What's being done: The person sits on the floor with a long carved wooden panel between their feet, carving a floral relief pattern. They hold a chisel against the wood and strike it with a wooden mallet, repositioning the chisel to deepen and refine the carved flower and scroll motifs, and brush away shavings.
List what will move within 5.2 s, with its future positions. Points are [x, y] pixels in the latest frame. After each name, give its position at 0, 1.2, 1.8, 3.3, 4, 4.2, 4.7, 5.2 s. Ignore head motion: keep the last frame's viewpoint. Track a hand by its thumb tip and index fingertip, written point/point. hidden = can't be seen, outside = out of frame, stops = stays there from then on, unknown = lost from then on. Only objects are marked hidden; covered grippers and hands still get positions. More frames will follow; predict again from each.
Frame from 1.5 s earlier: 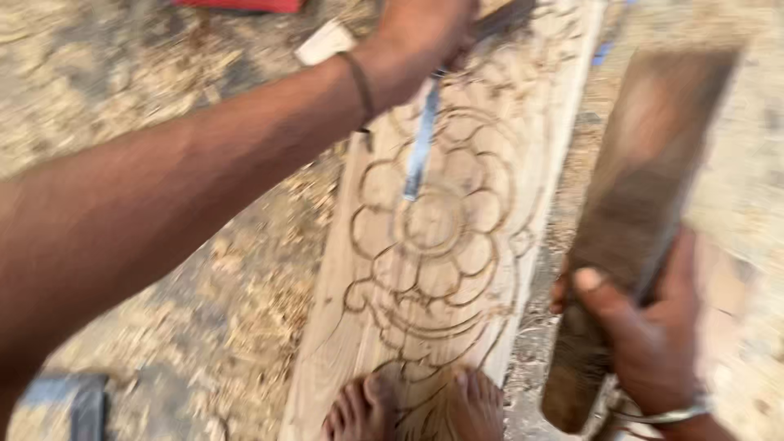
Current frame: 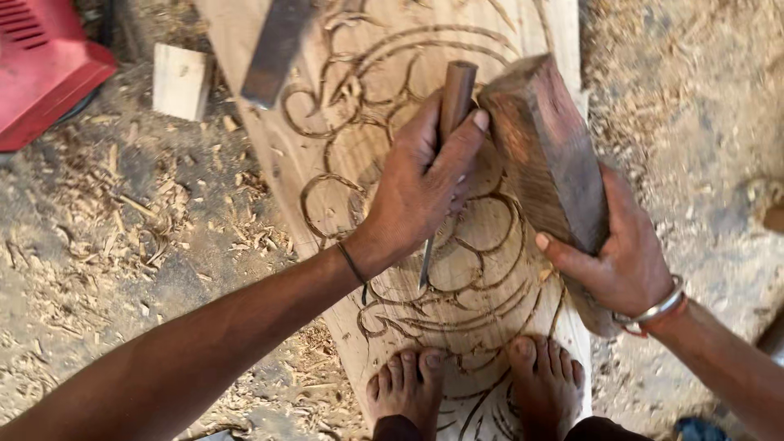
narrow chisel with brown wooden handle: [446, 165] [462, 147] [471, 159] [518, 185] [486, 164] [495, 163] [502, 168] [514, 175]
wooden block mallet: [557, 190] hidden hidden [715, 119] [756, 170] [752, 163] [775, 185] [768, 134]
left hand: [480, 120]/[480, 126] [501, 109]/[495, 120] [513, 121]/[509, 114] [569, 163]/[565, 154] [537, 121]/[537, 126] [548, 133]/[548, 130] [557, 141]/[548, 144] [567, 151]/[562, 150]
right hand: [543, 241]/[582, 158] [627, 132]/[658, 67] [628, 133]/[651, 83] [671, 163]/[697, 104] [707, 158]/[715, 150] [700, 155]/[701, 146] [663, 149]/[703, 103] [675, 150]/[720, 97]

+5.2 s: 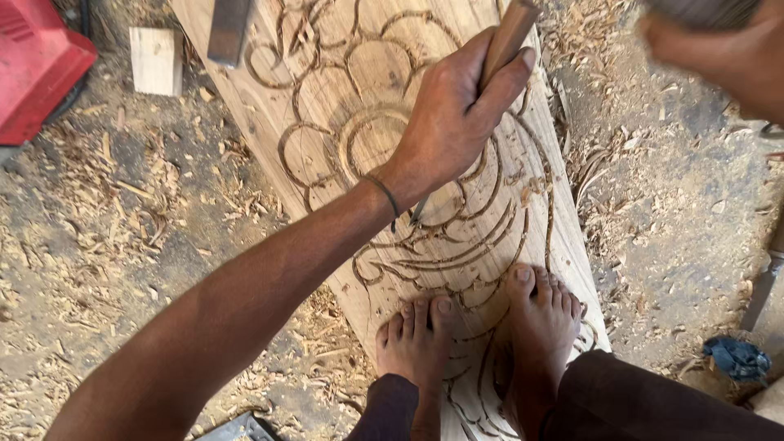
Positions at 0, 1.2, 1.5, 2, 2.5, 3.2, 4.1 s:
narrow chisel with brown wooden handle: [478, 104] [541, 135] [548, 148] [554, 183] [556, 203] [519, 202] [360, 163]
wooden block mallet: [717, 18] [750, 115] [753, 124] [763, 163] [740, 191] outside [566, 172]
left hand: [519, 64]/[519, 72] [596, 137]/[588, 137] [600, 157]/[596, 151] [605, 198]/[595, 188] [605, 224]/[594, 215] [575, 220]/[563, 212] [367, 104]/[380, 155]
right hand: [634, 57]/outside [661, 142]/[704, 66] [663, 168]/[713, 102] [663, 207]/[721, 155] [678, 236]/[750, 205] [676, 218]/[753, 167] [568, 225]/[594, 140]

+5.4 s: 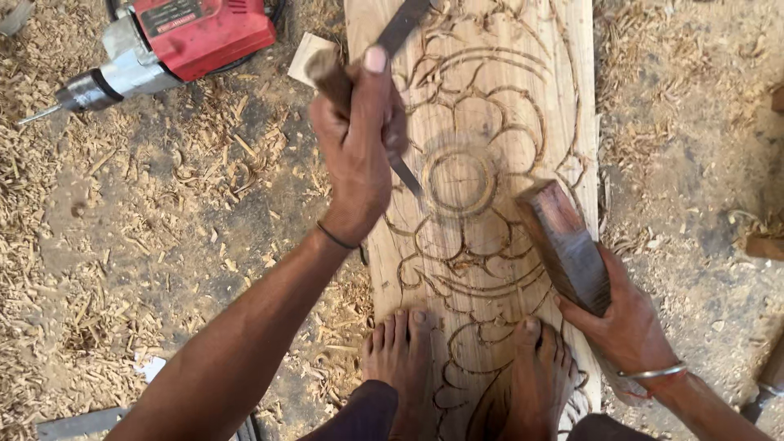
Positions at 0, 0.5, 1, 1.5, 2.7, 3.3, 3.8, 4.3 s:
narrow chisel with brown wooden handle: [370, 126] [368, 102] [364, 123] [365, 146] [371, 159] [408, 155] [416, 153] [460, 162]
wooden block mallet: [576, 269] [594, 272] [593, 254] [554, 187] [561, 189] stops
left hand: [383, 79]/[393, 125] [361, 42]/[386, 94] [357, 57]/[377, 110] [371, 95]/[387, 141] [379, 108]/[391, 150] [447, 122]/[424, 169] [459, 124]/[422, 174] [509, 150]/[479, 182]
right hand: [558, 301]/[602, 246] [574, 303]/[611, 250] [572, 283]/[603, 242] [535, 219]/[557, 172] [541, 221]/[561, 179] [540, 220]/[562, 173] [538, 220]/[559, 169] [537, 221]/[559, 168]

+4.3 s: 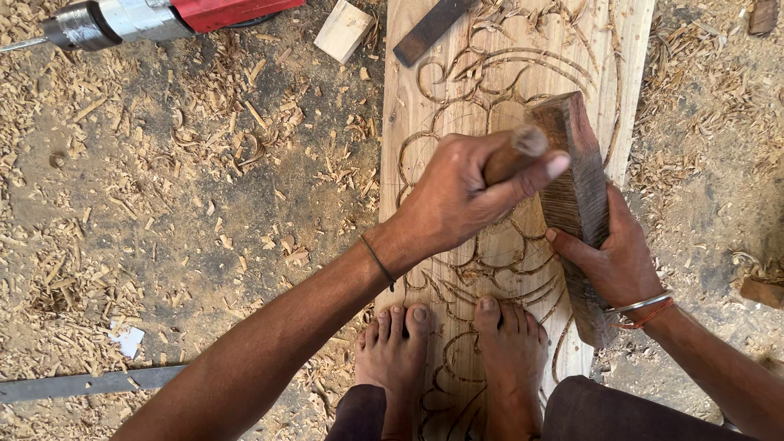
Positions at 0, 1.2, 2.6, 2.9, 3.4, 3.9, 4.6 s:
narrow chisel with brown wooden handle: [495, 172] [525, 199] [357, 105] [341, 111] [313, 57] outside [300, 99]
wooden block mallet: [578, 208] [733, 153] [742, 60] [763, 35] outside outside outside
left hand: [553, 170]/[510, 195] [589, 224]/[563, 218] [389, 57]/[380, 114] [355, 34]/[362, 96] outside/[329, 44] outside [266, 84]/[315, 56]
right hand: [549, 236]/[579, 185] [652, 260]/[659, 228] [665, 148]/[685, 134] [685, 119]/[776, 39] [552, 130]/[557, 97] outside outside

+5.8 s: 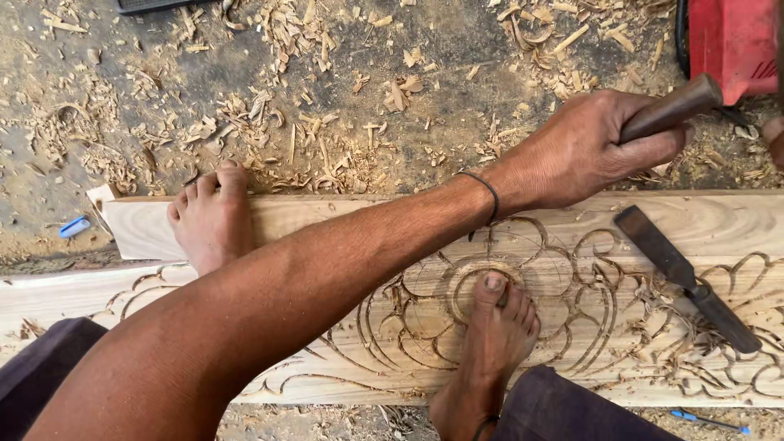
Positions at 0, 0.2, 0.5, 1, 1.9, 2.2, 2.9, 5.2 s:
narrow chisel with brown wooden handle: [619, 135] [619, 134] [616, 125] [602, 128] [597, 120] [589, 118] [543, 112] [432, 126]
wooden block mallet: [751, 67] [754, 55] [739, 50] [715, 42] [717, 14] hidden hidden [488, 3]
left hand: [680, 145]/[646, 165] [679, 145]/[653, 160] [671, 133]/[646, 142] [655, 126]/[631, 139] [655, 115]/[642, 124] [642, 113]/[627, 122] [596, 90]/[591, 89] [461, 78]/[464, 117]
right hand: [719, 92]/[694, 131] [717, 82]/[692, 123] [708, 70]/[683, 114] [701, 54]/[676, 102] [488, 282]/[506, 289] [488, 282]/[505, 288] [486, 286]/[502, 286] [557, 59]/outside

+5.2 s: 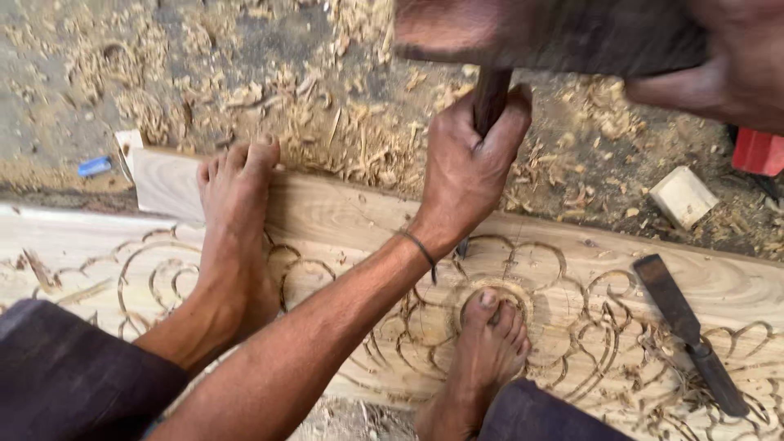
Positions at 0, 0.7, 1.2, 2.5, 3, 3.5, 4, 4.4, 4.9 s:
narrow chisel with brown wooden handle: [480, 141] [479, 168] [481, 204] [430, 165] [482, 223] hidden hidden hidden [409, 95]
wooden block mallet: [576, 34] [565, 57] [606, 112] outside [721, 92] [622, 228] [610, 264] [660, 218] outside
left hand: [522, 100]/[514, 138] [528, 134]/[510, 166] [534, 192]/[529, 212] [502, 131]/[471, 179] [552, 203]/[491, 240] [538, 279]/[533, 265] [523, 306]/[587, 289] [521, 232]/[521, 225] [458, 35]/[451, 70]
right hand: [632, 103]/[602, 8] [638, 113]/[609, 17] [671, 186]/[690, 47] [706, 170]/outside [651, 213]/outside [659, 298]/[672, 170] [661, 280]/[652, 195] [678, 258]/[675, 198] [700, 177]/outside

